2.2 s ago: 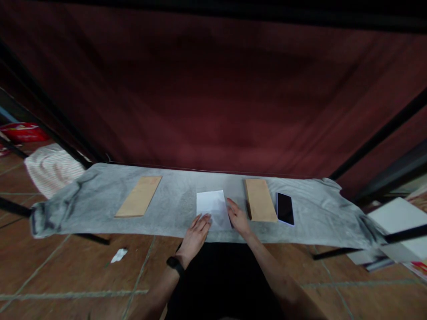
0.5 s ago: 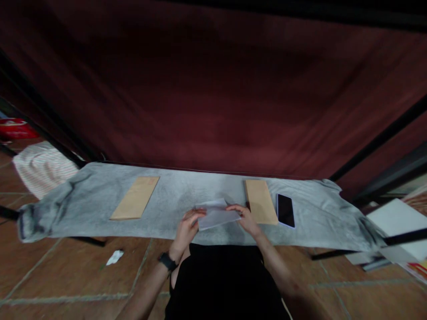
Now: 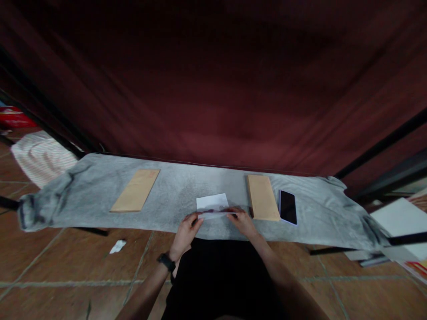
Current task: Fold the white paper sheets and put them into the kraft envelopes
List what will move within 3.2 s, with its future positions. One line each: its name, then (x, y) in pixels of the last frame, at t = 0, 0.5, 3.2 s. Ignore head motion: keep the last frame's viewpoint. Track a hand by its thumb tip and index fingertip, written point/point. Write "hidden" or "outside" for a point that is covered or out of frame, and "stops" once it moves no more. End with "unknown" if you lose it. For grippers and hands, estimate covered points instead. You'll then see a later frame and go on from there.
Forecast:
white paper sheet: (213, 207) (212, 205) (223, 208)
kraft envelope: (136, 189) (136, 189) (194, 205)
left hand: (202, 221)/(204, 215) (201, 214)/(198, 201) (202, 220)/(197, 219)
right hand: (230, 216)/(226, 212) (227, 209)/(229, 198) (212, 211)/(210, 209)

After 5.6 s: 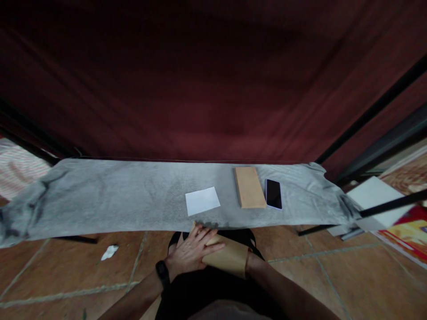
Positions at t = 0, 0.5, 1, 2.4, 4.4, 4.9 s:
white paper sheet: (202, 201) (202, 201) (201, 199) (188, 208) hidden hidden
kraft envelope: (219, 252) (202, 245) (167, 228) (158, 236) (208, 185) (206, 188)
left hand: (205, 264)/(223, 245) (192, 257)/(206, 237) (171, 241)/(157, 220) (164, 246)/(153, 225) (199, 205)/(195, 202) (202, 206)/(200, 200)

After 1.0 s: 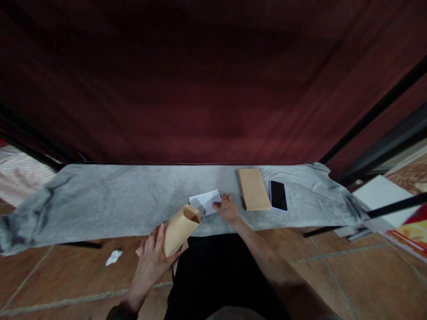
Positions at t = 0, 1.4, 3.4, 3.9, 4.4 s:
white paper sheet: (206, 203) (195, 213) hidden hidden hidden
kraft envelope: (172, 233) (163, 241) (212, 188) (210, 191) (206, 192)
left hand: (177, 246)/(162, 225) (170, 251)/(159, 230) (204, 208)/(200, 206) (206, 209)/(204, 203) (212, 205)/(211, 194)
right hand: (215, 205)/(219, 196) (213, 206)/(212, 206) (223, 205)/(225, 204) (226, 208)/(227, 206) (217, 214)/(212, 206)

